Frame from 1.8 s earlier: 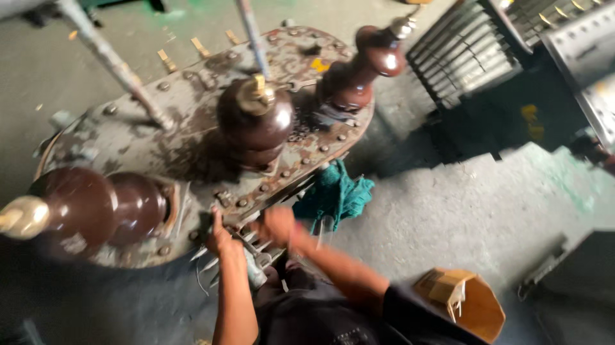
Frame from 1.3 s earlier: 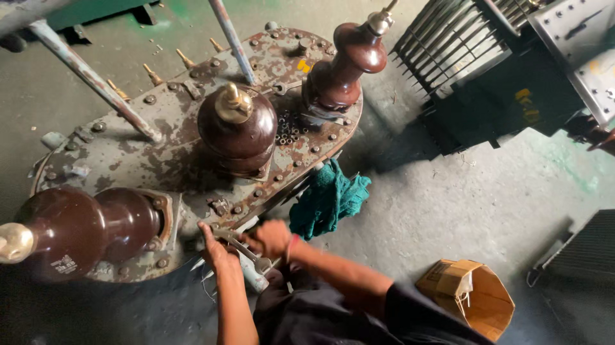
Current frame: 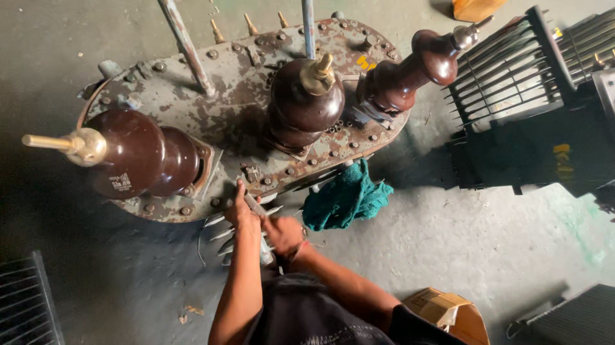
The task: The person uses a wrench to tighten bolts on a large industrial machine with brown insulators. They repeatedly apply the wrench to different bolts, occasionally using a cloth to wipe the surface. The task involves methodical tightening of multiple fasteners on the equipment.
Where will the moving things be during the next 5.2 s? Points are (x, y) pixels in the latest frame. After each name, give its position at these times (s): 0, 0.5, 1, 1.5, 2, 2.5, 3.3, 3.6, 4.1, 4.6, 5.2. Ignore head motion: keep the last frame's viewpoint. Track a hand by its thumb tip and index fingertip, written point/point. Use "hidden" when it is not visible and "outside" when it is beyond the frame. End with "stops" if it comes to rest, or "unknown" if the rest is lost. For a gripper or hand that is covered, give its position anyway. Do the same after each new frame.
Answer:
long steel ring spanner: (270, 224) (298, 198) (285, 215) (284, 218) (303, 168) (302, 164) (300, 179) (305, 170) (325, 179) (321, 163) (310, 200)
short open-ended wrench: (263, 243) (268, 220) (267, 223) (271, 221) (279, 206) (278, 202) (273, 202) (278, 204) (282, 209) hidden hidden
left hand: (237, 178)/(238, 187) (238, 177)/(235, 181) (239, 179)/(240, 185) (241, 177)/(247, 186) (246, 169)/(244, 180) (241, 164)/(227, 180) (237, 163)/(229, 178) (240, 160)/(221, 179) (247, 163)/(234, 180) (248, 162)/(243, 179) (251, 168)/(249, 185)
right hand: (264, 201)/(277, 208) (278, 222)/(286, 214) (266, 198)/(276, 198) (273, 204)/(279, 204) (282, 186)/(289, 181) (277, 172)/(298, 176) (284, 183)/(293, 177) (292, 175)/(311, 175) (304, 166)/(326, 171) (309, 171)/(327, 171) (304, 181)/(320, 189)

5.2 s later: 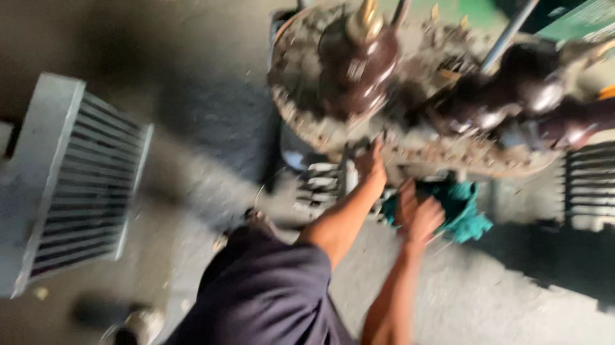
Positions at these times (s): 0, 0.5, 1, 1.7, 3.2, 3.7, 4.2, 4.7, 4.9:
long steel ring spanner: (408, 196) (420, 183) (424, 181) (419, 181) (406, 181) (420, 178) (414, 184) (436, 178) (427, 182)
short open-ended wrench: hidden hidden hidden hidden (347, 212) (363, 205) (378, 197) (393, 189) (402, 197)
left hand: (381, 139)/(360, 156) (376, 144)/(360, 147) (382, 131)/(359, 150) (373, 150)/(362, 156) (358, 152)/(349, 160) (376, 134)/(356, 149) (370, 169)/(361, 172) (379, 157)/(382, 162) (377, 157)/(374, 161)
right hand: (416, 176)/(421, 192) (404, 182)/(411, 188) (404, 181)/(422, 192) (410, 181)/(419, 198) (394, 180)/(410, 196) (404, 166)/(421, 174) (415, 180)/(422, 196) (433, 181)/(436, 196) (427, 186)/(433, 202)

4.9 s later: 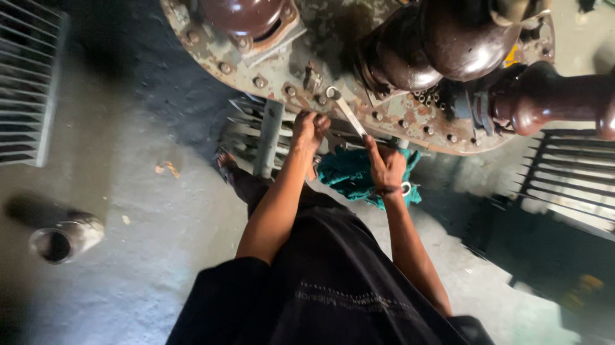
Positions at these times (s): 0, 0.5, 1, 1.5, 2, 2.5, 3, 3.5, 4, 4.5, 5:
long steel ring spanner: (368, 140) (368, 182) (415, 204) (388, 201) (391, 193) (403, 186) (397, 183) (397, 178) (381, 193) (386, 189) (377, 188)
short open-ended wrench: (339, 152) (360, 178) (403, 208) (384, 189) (375, 189) (388, 197) (383, 199) (380, 193) (369, 203) (375, 199) (368, 199)
small metal nut: hidden hidden hidden hidden (380, 160) (386, 160) (376, 165) (367, 164) hidden hidden hidden
left hand: (319, 99)/(316, 103) (368, 170)/(376, 176) (409, 105)/(419, 95) (412, 101)/(410, 97) (379, 158)/(385, 161) (379, 155)/(388, 155) (375, 165)/(382, 160) (359, 158)/(364, 151) (313, 101)/(308, 94) (314, 96)/(315, 96) (315, 98)/(318, 93)
right hand: (366, 144)/(370, 163) (353, 192)/(361, 196) (388, 209)/(392, 220) (376, 201)/(377, 214) (373, 198)/(372, 212) (392, 198)/(387, 199) (390, 196)/(387, 200) (386, 203)/(383, 208) (370, 212)/(381, 223) (372, 208)/(386, 220) (368, 209)/(379, 217)

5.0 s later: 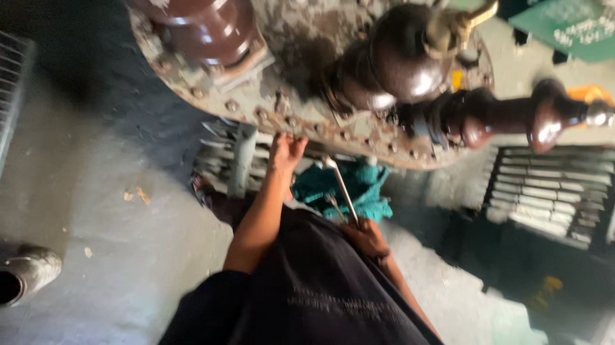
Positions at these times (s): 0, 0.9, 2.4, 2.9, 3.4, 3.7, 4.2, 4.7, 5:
long steel ring spanner: (350, 206) (350, 202) (337, 210) (351, 164) (351, 171) (318, 183) (351, 165) (315, 182) (344, 175)
short open-ended wrench: (342, 217) (343, 211) (296, 175) stops
left hand: (287, 123)/(290, 119) (289, 120)/(291, 114) (294, 142)/(292, 141) (299, 125)/(297, 134) (309, 118)/(302, 124) (311, 117)/(302, 123) (307, 118)/(300, 122) (305, 118)/(297, 119) (305, 118)/(297, 118)
right hand: (343, 227)/(353, 234) (342, 222)/(353, 228) (346, 198)/(344, 211) (343, 166)/(355, 180) (337, 162)/(346, 175) (322, 171)/(327, 184) (329, 160)/(332, 161) (321, 161)/(326, 167) (325, 158)/(331, 165)

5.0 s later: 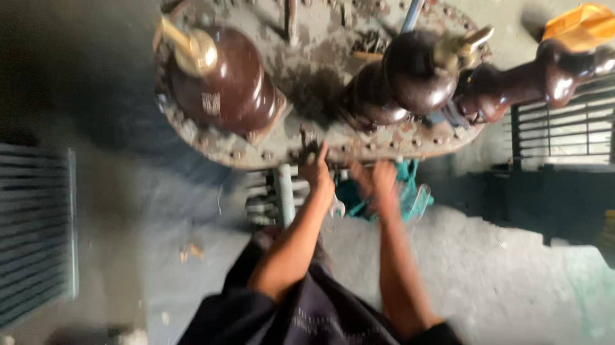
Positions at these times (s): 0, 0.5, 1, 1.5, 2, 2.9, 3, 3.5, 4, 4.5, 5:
long steel ring spanner: (373, 178) (346, 191) (374, 166) (341, 192) (353, 188) (372, 166) (342, 191) (349, 188) (373, 167) (348, 189) (352, 189)
right hand: (350, 169)/(357, 172) (341, 179)/(350, 186) (351, 166)/(359, 170) (347, 167)/(357, 178) (344, 180)/(345, 170) (347, 169)/(359, 174) (344, 176)/(352, 169) (346, 177)/(350, 172) (355, 174)/(360, 167) (340, 179)/(354, 182) (342, 182)/(354, 179)

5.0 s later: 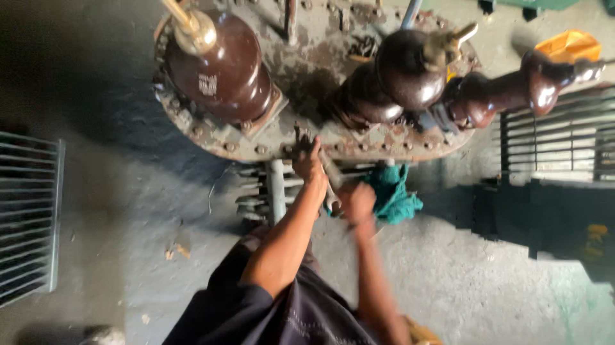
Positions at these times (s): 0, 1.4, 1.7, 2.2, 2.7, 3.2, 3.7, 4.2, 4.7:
long steel ring spanner: (344, 192) (331, 198) (358, 166) (347, 184) (337, 193) (363, 160) (362, 167) (358, 173) (352, 175)
short open-ended wrench: (330, 191) hidden (321, 187) (321, 189) (319, 188) (321, 188) (327, 184) (320, 187) (313, 192)
left hand: (317, 133)/(307, 141) (307, 136)/(302, 143) (309, 136)/(303, 142) (307, 135)/(301, 142) (303, 133)/(299, 136) (311, 137)/(302, 145) (317, 127)/(306, 133) (307, 135)/(301, 142) (302, 143)/(292, 144)
right hand: (335, 184)/(347, 182) (332, 185)/(344, 186) (340, 171)/(353, 171) (334, 180)/(346, 181) (332, 183)/(351, 182) (345, 174)/(365, 169) (338, 174)/(365, 184) (339, 181)/(357, 180) (337, 184)/(363, 187)

